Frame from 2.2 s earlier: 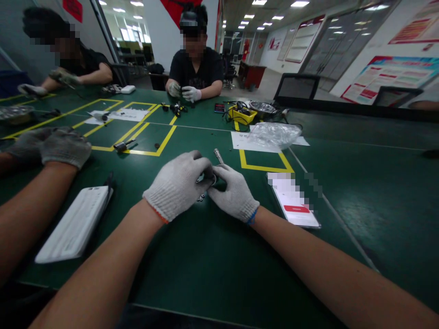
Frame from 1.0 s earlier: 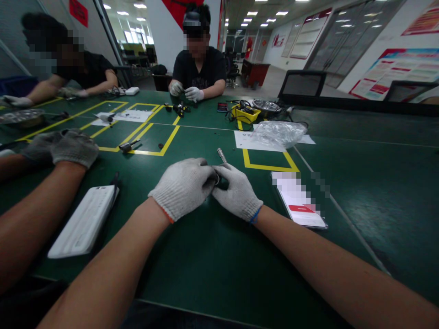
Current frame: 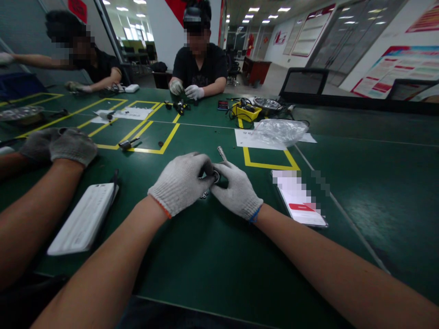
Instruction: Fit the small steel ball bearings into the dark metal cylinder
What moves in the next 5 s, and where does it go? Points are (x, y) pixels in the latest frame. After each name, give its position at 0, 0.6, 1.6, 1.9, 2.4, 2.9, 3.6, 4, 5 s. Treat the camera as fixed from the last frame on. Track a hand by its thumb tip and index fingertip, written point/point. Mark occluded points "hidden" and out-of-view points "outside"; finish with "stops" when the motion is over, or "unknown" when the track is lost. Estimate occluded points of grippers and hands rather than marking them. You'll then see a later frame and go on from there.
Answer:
dark metal cylinder with shaft: (218, 177) (218, 177) (218, 176) (218, 179) (220, 179) (218, 176) (221, 166) (218, 168) (220, 171)
left hand: (212, 175)/(207, 174) (209, 175)/(209, 175) (213, 174)/(208, 174) (212, 177)/(210, 178) (213, 178)/(210, 177) (212, 173)/(207, 172) (198, 177)/(201, 176) (203, 165)/(206, 164) (215, 170)/(217, 172)
right hand: (210, 182)/(205, 173) (209, 182)/(204, 170) (210, 182)/(204, 173) (210, 183)/(203, 173) (212, 183)/(205, 173) (211, 182)/(204, 173) (214, 172)/(212, 159) (210, 174)/(208, 161) (209, 178)/(205, 163)

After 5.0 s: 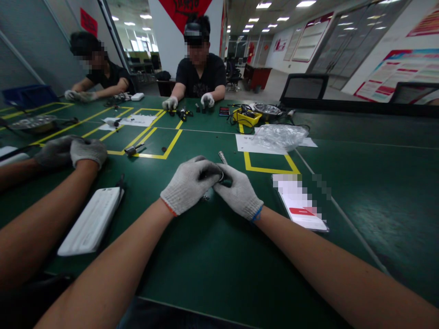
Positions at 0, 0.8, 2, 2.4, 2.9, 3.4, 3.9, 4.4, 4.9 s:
left hand: (217, 175)/(218, 176) (215, 180)/(207, 176) (218, 180)/(208, 177) (218, 175)/(211, 175) (217, 179)/(209, 178) (202, 184)/(200, 182) (200, 187)/(200, 187) (213, 170)/(218, 167) (213, 174)/(216, 172)
right hand: (211, 182)/(207, 168) (209, 185)/(203, 174) (207, 185)/(204, 176) (207, 185)/(207, 175) (207, 186)/(205, 178) (211, 180)/(210, 171) stops

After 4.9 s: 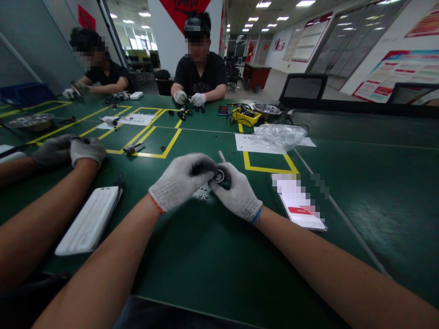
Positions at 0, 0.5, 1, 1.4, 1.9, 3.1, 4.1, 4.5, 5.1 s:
dark metal cylinder with shaft: (219, 175) (219, 175) (217, 184) (220, 180) (217, 173) (218, 178) (218, 183) (214, 182) (216, 179)
left hand: (212, 173)/(216, 171) (209, 174)/(215, 174) (209, 184)/(213, 184) (211, 176)/(213, 176) (208, 167)/(209, 166) (215, 177)/(215, 176) (212, 183)/(213, 184) (213, 182)/(204, 172) (218, 177)/(209, 171)
right hand: (210, 182)/(210, 173) (209, 181)/(208, 172) (208, 187)/(203, 181) (209, 184)/(206, 176) (211, 179)/(209, 169) (208, 183)/(205, 175) (207, 187)/(204, 181) (208, 187)/(202, 177) (209, 185)/(204, 176)

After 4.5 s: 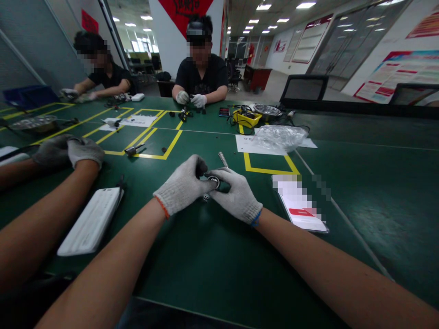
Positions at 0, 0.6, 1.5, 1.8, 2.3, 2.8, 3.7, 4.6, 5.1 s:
dark metal cylinder with shaft: (215, 183) (217, 180) (224, 173) (224, 171) (223, 174) (223, 174) (222, 177) (221, 174) (222, 172)
left hand: (214, 183)/(205, 173) (219, 179)/(210, 172) (217, 179)/(222, 174) (220, 183)/(225, 174) (219, 177)/(220, 177) (218, 178)/(219, 178) (216, 183)/(217, 183) (209, 168)/(210, 167) (211, 171)/(213, 167)
right hand: (209, 188)/(203, 178) (210, 186)/(205, 177) (217, 181)/(213, 168) (220, 178)/(216, 165) (216, 180)/(212, 169) (217, 181)/(212, 169) (216, 183)/(210, 171) (214, 178)/(213, 169) (213, 178)/(214, 169)

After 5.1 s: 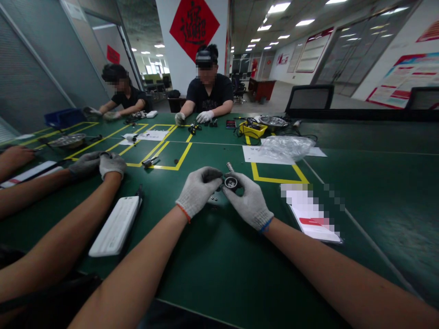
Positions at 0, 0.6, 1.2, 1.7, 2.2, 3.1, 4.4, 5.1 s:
dark metal cylinder with shaft: (231, 182) (232, 184) (230, 190) (230, 192) (231, 191) (229, 190) stops
left hand: (221, 181)/(223, 177) (228, 183)/(229, 180) (226, 189)/(225, 192) (224, 191)/(223, 194) (226, 189)/(226, 193) (228, 192)/(218, 183) (227, 188)/(219, 181) (223, 188)/(220, 181)
right hand: (223, 187)/(224, 179) (223, 188)/(222, 178) (220, 194)/(216, 184) (221, 196)/(215, 185) (223, 195)/(215, 180) (220, 196)/(216, 186) stops

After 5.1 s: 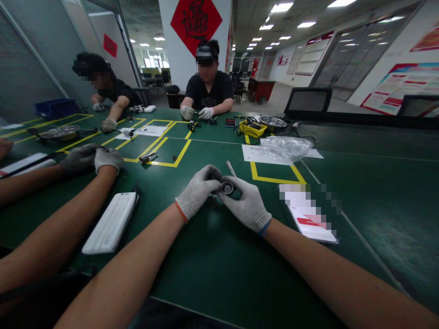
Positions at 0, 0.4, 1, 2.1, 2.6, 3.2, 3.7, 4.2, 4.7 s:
dark metal cylinder with shaft: (228, 187) (232, 183) (235, 180) (242, 177) (242, 178) (213, 174) (204, 172) (204, 169) (205, 156)
left hand: (222, 186)/(220, 178) (223, 170)/(223, 177) (224, 179)/(225, 184) (230, 194)/(228, 194) (228, 190)/(226, 190) (205, 175)/(205, 174) (196, 173)/(196, 169) (205, 178)/(203, 175) (205, 178)/(205, 168)
right hand: (219, 192)/(218, 183) (222, 186)/(223, 178) (224, 182)/(226, 175) (233, 176)/(233, 174) (231, 178)/(233, 173) (229, 182)/(229, 167) (231, 181)/(227, 175) (230, 181)/(225, 179) (230, 180)/(224, 181)

